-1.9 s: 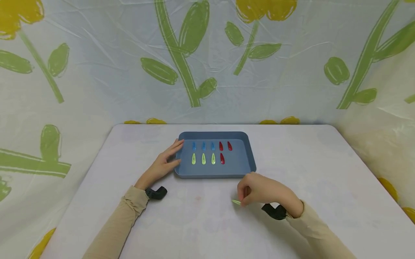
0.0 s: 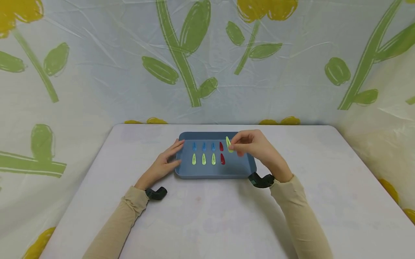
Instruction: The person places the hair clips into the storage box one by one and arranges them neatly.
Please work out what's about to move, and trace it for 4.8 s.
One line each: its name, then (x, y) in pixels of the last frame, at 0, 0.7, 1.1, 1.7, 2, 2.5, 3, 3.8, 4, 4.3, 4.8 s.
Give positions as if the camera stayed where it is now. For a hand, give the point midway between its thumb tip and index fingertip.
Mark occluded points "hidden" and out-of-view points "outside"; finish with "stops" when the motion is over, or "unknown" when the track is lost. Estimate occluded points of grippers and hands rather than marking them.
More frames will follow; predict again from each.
light green snap hair clip: (229, 145) (228, 143) (226, 148) (229, 152) (230, 155) (232, 158) stops
right hand: (231, 148) (229, 146) (227, 149) (230, 153) (232, 156) stops

